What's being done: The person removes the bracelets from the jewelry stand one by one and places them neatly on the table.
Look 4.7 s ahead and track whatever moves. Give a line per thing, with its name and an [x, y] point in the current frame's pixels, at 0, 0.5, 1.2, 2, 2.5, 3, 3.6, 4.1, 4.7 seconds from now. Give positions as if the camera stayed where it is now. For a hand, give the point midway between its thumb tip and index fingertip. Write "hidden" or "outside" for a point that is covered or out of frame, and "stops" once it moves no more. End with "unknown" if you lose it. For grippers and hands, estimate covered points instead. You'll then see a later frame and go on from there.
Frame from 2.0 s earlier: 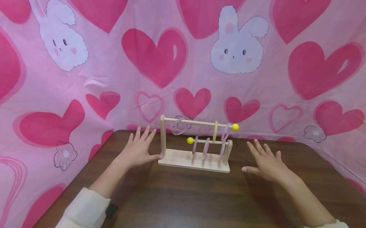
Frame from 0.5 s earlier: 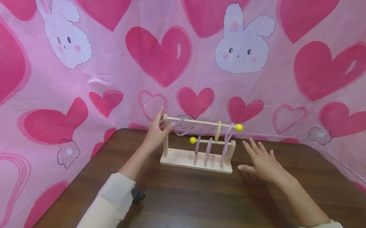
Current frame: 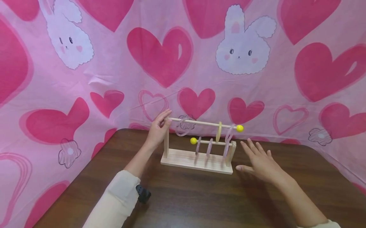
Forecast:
lilac bangle: [230, 134] [230, 134] [230, 134] [230, 133] [230, 133] [231, 132] [231, 131] [233, 129] [237, 126]
right hand: [240, 155] [236, 154] [232, 140] [229, 136] [229, 133] [224, 134] [228, 135] [231, 133] [237, 131]

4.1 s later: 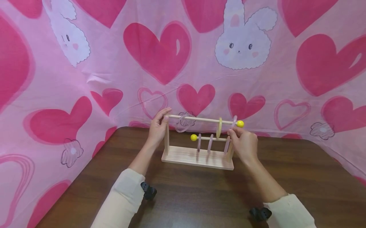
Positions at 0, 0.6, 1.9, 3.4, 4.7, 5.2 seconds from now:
lilac bangle: [234, 125] [237, 122] [242, 130] [229, 141] [201, 156] [194, 163]
right hand: [231, 130] [238, 128] [249, 131] [239, 141] [209, 155] [201, 163]

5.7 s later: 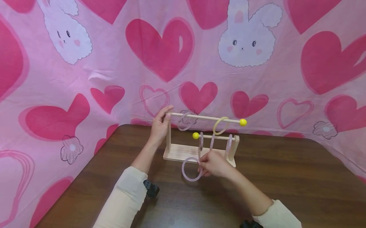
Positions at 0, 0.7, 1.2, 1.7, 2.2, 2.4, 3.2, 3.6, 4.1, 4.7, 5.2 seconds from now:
lilac bangle: [192, 169] [191, 178] [189, 182] stops
right hand: [199, 167] [198, 175] [196, 179] [197, 179] [198, 178] [198, 178] [198, 175] [198, 155] [212, 134] [218, 128] [215, 132]

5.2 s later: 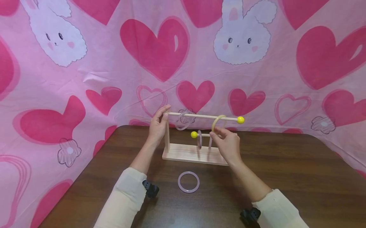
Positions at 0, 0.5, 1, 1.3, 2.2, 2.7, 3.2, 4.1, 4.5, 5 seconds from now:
yellow bangle: [218, 124] [220, 125] [219, 125] [219, 124] [224, 121] [228, 120] [235, 120] [241, 122] [241, 124] [240, 128]
right hand: [213, 131] [219, 130] [224, 128] [225, 127] [230, 124] [236, 124] [242, 123] [250, 125] [248, 128] [248, 132]

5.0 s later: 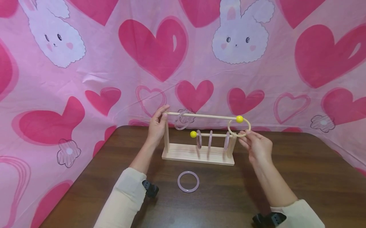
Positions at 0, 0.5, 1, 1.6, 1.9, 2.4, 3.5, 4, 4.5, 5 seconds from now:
yellow bangle: [239, 127] [237, 130] [230, 136] [226, 141] [224, 145] [221, 151] [217, 172] [217, 177] stops
right hand: [247, 131] [246, 134] [240, 138] [235, 143] [233, 146] [231, 151] [224, 169] [223, 174] stops

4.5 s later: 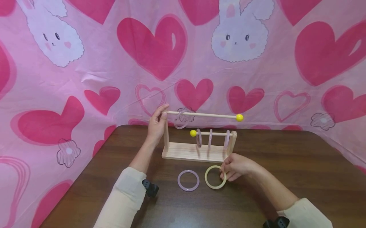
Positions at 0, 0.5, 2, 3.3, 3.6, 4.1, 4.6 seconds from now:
right hand: [222, 174] [223, 174] [229, 174] [216, 141] [214, 133] [199, 126] [181, 126]

